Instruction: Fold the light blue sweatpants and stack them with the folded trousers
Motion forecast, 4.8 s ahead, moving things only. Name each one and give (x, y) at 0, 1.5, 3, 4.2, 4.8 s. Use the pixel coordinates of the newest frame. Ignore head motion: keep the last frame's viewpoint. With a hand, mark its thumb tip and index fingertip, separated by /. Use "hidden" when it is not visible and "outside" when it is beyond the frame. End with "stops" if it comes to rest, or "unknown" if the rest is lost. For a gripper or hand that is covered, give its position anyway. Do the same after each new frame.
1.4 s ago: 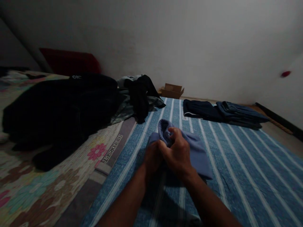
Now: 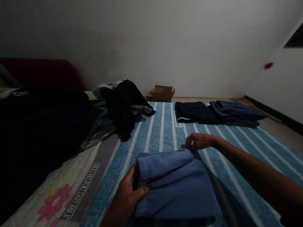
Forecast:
light blue sweatpants: (174, 184) (176, 181) (170, 185) (172, 165) (172, 165)
left hand: (148, 184)/(145, 159) (144, 182)/(147, 165) (161, 155)/(161, 148) (188, 147)/(179, 147) (190, 150)/(183, 150)
right hand: (196, 151)/(188, 152) (190, 147)/(188, 148) (170, 180)/(168, 158) (168, 173)/(170, 162) (168, 172)/(170, 163)

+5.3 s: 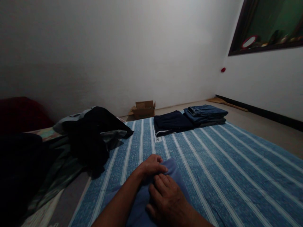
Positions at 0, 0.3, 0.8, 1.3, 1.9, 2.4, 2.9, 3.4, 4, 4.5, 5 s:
light blue sweatpants: (151, 194) (150, 198) (152, 208) (158, 212) (157, 211) (158, 211) (158, 213) (155, 214) (156, 218) (156, 217) (150, 218)
left hand: (166, 171)/(162, 166) (166, 170)/(165, 163) (166, 172)/(166, 163) (164, 178)/(162, 165) (159, 182)/(153, 181) (157, 182)/(152, 178) (156, 181)/(153, 177) (149, 190)/(149, 187) (127, 210)/(131, 197) (128, 202)/(130, 192) (125, 196)/(127, 189)
right hand: (147, 206)/(149, 191) (149, 206)/(150, 193) (165, 177)/(159, 174) (172, 170)/(162, 166) (170, 172)/(167, 170) (169, 170)/(169, 169) (166, 180)/(164, 173) (165, 180)/(164, 172) (164, 180)/(165, 174) (164, 180)/(164, 174) (154, 197)/(153, 179)

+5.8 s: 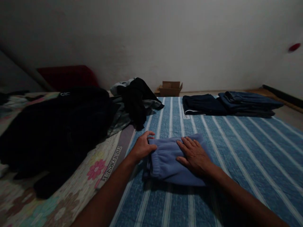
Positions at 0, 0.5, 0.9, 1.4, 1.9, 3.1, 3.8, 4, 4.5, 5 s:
left hand: (158, 146)/(156, 135) (153, 143)/(153, 138) (152, 168)/(151, 161) (151, 167)/(151, 161) (150, 171)/(152, 163) (157, 167)/(155, 161) (156, 154)/(158, 148) (154, 157)/(159, 147) (155, 149)/(160, 146) (155, 149)/(160, 147)
right hand: (177, 158)/(177, 142) (175, 162)/(178, 142) (176, 159)/(177, 142) (167, 162)/(158, 155) (156, 151)/(153, 154) (165, 147)/(159, 148) (164, 147)/(158, 148) (164, 147)/(156, 148) (160, 145)/(153, 144) (154, 151)/(147, 143)

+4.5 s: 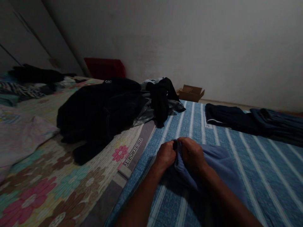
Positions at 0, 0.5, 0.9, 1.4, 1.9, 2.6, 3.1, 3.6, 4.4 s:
light blue sweatpants: (206, 168) (203, 169) (202, 169) (205, 167) (202, 170) (201, 170) (199, 169) (202, 169) (202, 170)
left hand: (176, 148)/(180, 146) (175, 148)/(180, 148) (176, 147)/(178, 149) (180, 169)/(176, 150) (177, 172)/(172, 152) (176, 170)/(175, 153) (176, 171)/(177, 155) (188, 166)/(188, 149) (185, 162)/(189, 153)
right hand: (184, 145)/(176, 142) (178, 149)/(172, 140) (173, 154)/(172, 140) (174, 154)/(174, 137) (198, 147)/(194, 146) (196, 142)/(199, 144) (182, 150)/(189, 147) (182, 149)/(188, 147) (197, 147)/(200, 148)

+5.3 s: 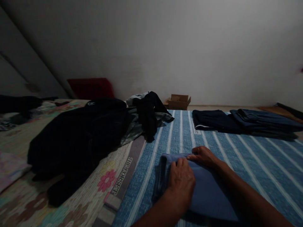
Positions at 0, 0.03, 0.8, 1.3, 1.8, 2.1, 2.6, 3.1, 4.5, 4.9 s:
light blue sweatpants: (196, 187) (197, 186) (199, 180) (200, 178) (200, 179) (202, 178) (203, 175) (202, 172) stops
left hand: (187, 179)/(189, 167) (188, 179)/(190, 167) (181, 181)/(188, 164) (186, 181)/(187, 163) (189, 182)/(187, 163) (185, 181)/(187, 164) (183, 184)/(184, 162) (182, 185)/(183, 163) stops
right hand: (187, 157)/(197, 160) (187, 157)/(197, 160) (185, 155)/(194, 158) (186, 150)/(192, 155) (185, 150)/(191, 151) (181, 161)/(182, 156) (182, 171)/(183, 153) stops

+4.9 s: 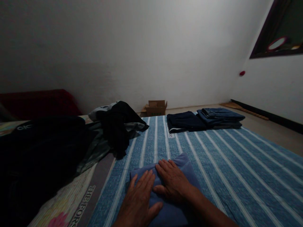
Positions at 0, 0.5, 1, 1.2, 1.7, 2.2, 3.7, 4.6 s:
left hand: (156, 204)/(158, 177) (156, 204)/(156, 177) (156, 202)/(157, 177) (156, 202)/(157, 176) (156, 202)/(157, 177) (154, 201)/(157, 177) (155, 201)/(157, 177) (156, 196)/(155, 175)

